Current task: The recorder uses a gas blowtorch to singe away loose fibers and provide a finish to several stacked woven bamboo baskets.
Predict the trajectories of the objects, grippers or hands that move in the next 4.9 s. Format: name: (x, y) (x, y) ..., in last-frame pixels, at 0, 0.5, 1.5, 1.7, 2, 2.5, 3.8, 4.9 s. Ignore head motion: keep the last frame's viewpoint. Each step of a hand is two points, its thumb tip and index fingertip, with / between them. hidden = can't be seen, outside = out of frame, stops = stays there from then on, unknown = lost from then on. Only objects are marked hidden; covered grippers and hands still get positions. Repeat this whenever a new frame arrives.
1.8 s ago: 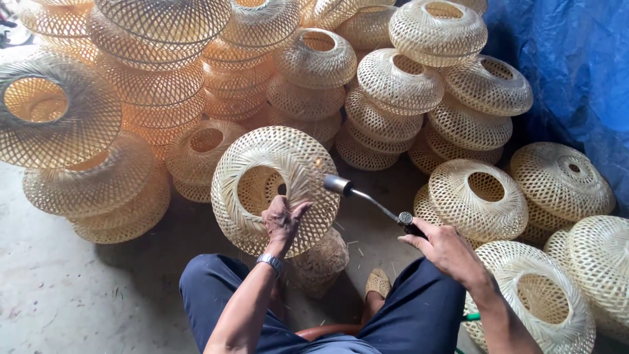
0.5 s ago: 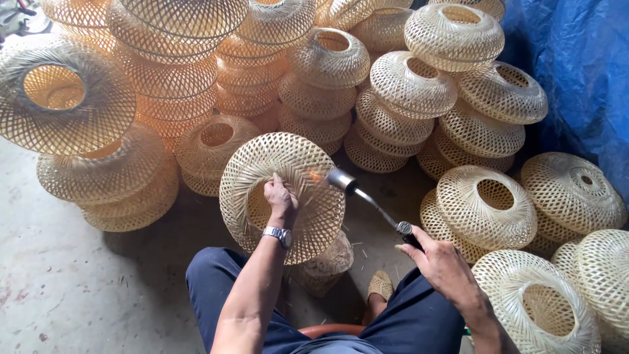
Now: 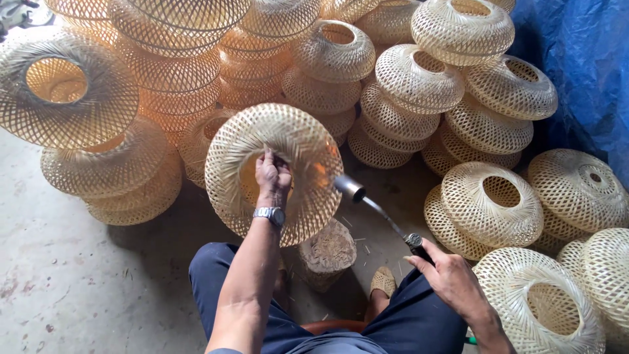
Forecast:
round woven bamboo basket: (274, 174) (280, 179) (322, 225) (325, 240) (327, 235) (335, 242) (325, 243) (330, 243)
gas blowtorch with green hose: (393, 224) (394, 248) (376, 208) (363, 215) (349, 234) (352, 228) stops
left hand: (268, 149)/(269, 152) (262, 144)/(264, 148) (349, 254)/(345, 239) (343, 257)/(344, 251) (326, 269)/(330, 240) (326, 260)/(328, 248) (337, 281)/(336, 239) (327, 286)/(331, 250)
right hand: (410, 260)/(414, 247) (417, 274)/(424, 258) (392, 229)/(400, 223) (385, 236)/(389, 228) (367, 254)/(374, 250) (361, 248)/(373, 246) (366, 250)/(376, 248) (367, 248)/(378, 247)

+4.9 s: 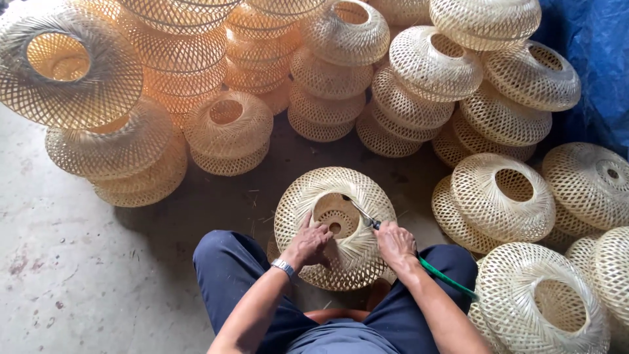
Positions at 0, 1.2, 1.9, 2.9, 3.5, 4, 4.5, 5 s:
round woven bamboo basket: (335, 227) (331, 224) (337, 157) (343, 156) (369, 167) (366, 167) (329, 165) (334, 154)
gas blowtorch with green hose: (363, 213) (367, 212) (381, 190) (369, 177) (366, 203) (380, 179) (384, 167) (388, 190)
left hand: (331, 269)/(336, 234) (338, 247)/(344, 223) (326, 215)/(328, 206) (330, 209)/(348, 198) (333, 218)/(354, 207) (346, 226)/(365, 215) (343, 220)/(338, 223) (323, 216)/(324, 210)
right hand: (373, 234)/(384, 234) (379, 232)/(389, 231) (405, 193)/(407, 193) (392, 190)/(402, 193) (389, 211)/(410, 224) (395, 197)/(390, 192) (404, 188)/(412, 188) (398, 197)/(410, 199)

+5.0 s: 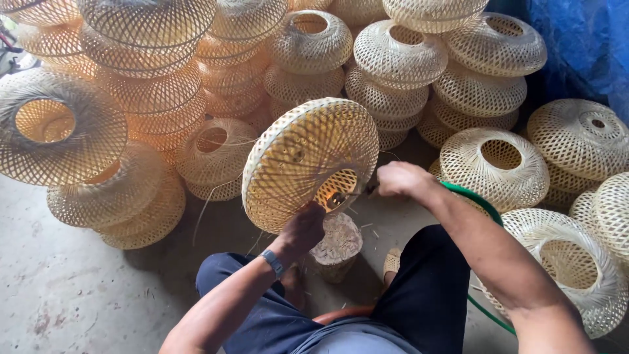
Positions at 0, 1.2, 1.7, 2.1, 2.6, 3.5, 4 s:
round woven bamboo basket: (311, 165) (303, 215) (299, 180) (290, 168) (276, 151) (273, 157) (263, 135)
gas blowtorch with green hose: (366, 190) (403, 202) (412, 192) (379, 185) (371, 185) (384, 198) (387, 204)
left hand: (312, 228)/(313, 221) (318, 235)/(306, 223) (313, 207)/(300, 196) (277, 157)/(286, 164) (268, 157)/(276, 164) (235, 153)/(246, 146) (222, 149)/(237, 133)
right hand: (376, 194)/(389, 194) (424, 215)/(438, 232) (436, 213)/(441, 229) (406, 213)/(402, 216) (397, 211)/(392, 209) (407, 226)/(407, 242) (411, 230)/(407, 242)

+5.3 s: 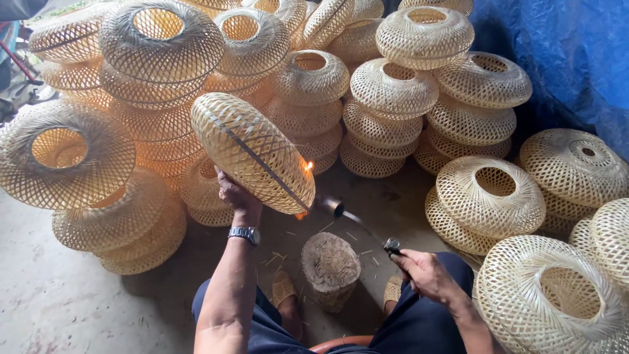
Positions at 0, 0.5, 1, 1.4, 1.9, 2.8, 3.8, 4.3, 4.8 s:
round woven bamboo basket: (254, 153) (254, 155) (261, 154) (264, 168) (269, 183) (263, 168) (263, 175) (259, 177) (266, 191)
gas blowtorch with green hose: (374, 234) (383, 220) (385, 221) (377, 239) (378, 227) (378, 226) (371, 239) (371, 240) (373, 231)
left hand: (215, 170)/(231, 158) (218, 173)/(234, 158) (220, 170)/(242, 158) (227, 173)/(241, 167) (221, 174)/(243, 169) (224, 178)/(240, 168) (229, 178)/(240, 178) (235, 182)/(246, 184) (239, 188)/(255, 189)
right hand: (399, 259)/(398, 270) (407, 247)/(406, 261) (410, 251)/(409, 266) (405, 259)/(406, 275) (403, 250)/(401, 261) (406, 253)/(406, 269) (403, 261)/(400, 266) (400, 261)/(395, 260) (400, 255)/(395, 255)

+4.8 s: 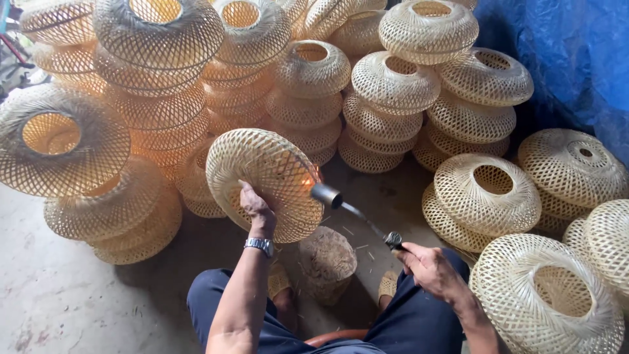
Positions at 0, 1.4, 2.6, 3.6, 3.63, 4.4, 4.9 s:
round woven bamboo basket: (265, 185) (265, 175) (260, 177) (274, 166) (274, 167) (275, 174) (271, 162)
gas blowtorch with green hose: (374, 227) (376, 238) (377, 224) (382, 230) (382, 229) (379, 243) (382, 237)
left hand: (238, 181)/(254, 182) (237, 175)/(247, 171) (230, 178)/(244, 180) (231, 170)/(249, 159) (231, 171)/(249, 159) (225, 173)/(261, 168) (222, 173)/(253, 170)
right hand: (400, 252)/(395, 252) (406, 260)/(406, 273) (405, 257)/(400, 253) (409, 255)/(407, 267) (408, 254)/(405, 265) (410, 264)/(407, 275) (412, 258)/(413, 274)

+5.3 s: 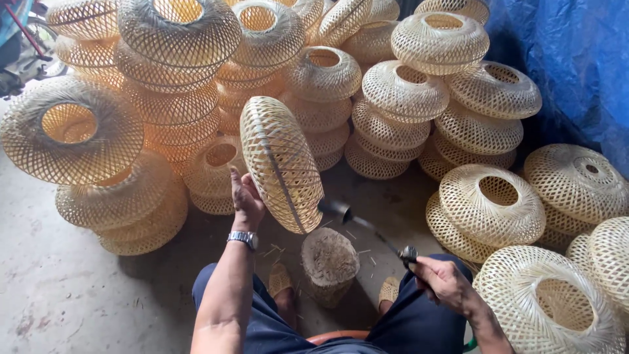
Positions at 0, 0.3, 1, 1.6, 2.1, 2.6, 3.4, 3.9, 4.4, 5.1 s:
round woven bamboo basket: (282, 164) (289, 163) (288, 174) (292, 188) (295, 216) (301, 231) (311, 243) (302, 241) stops
gas blowtorch with green hose: (387, 241) (397, 229) (400, 228) (412, 213) (441, 170) (448, 165) (427, 158) (434, 169) (434, 163) (409, 167)
left hand: (233, 171)/(262, 167) (235, 167)/(270, 166) (234, 167)/(268, 167) (261, 178)/(267, 186) (254, 199)/(270, 184) (246, 232)/(256, 223) (262, 241)/(277, 234) (258, 246)/(271, 240) (269, 271)/(283, 263) (263, 302)/(278, 291)
right hand: (415, 267)/(417, 283) (422, 260)/(418, 272) (432, 256)/(432, 275) (450, 234)/(450, 250) (488, 186)/(495, 210) (496, 177)/(498, 197) (473, 155)/(477, 173) (481, 166)/(489, 182) (473, 170)/(477, 185) (446, 178)/(447, 189)

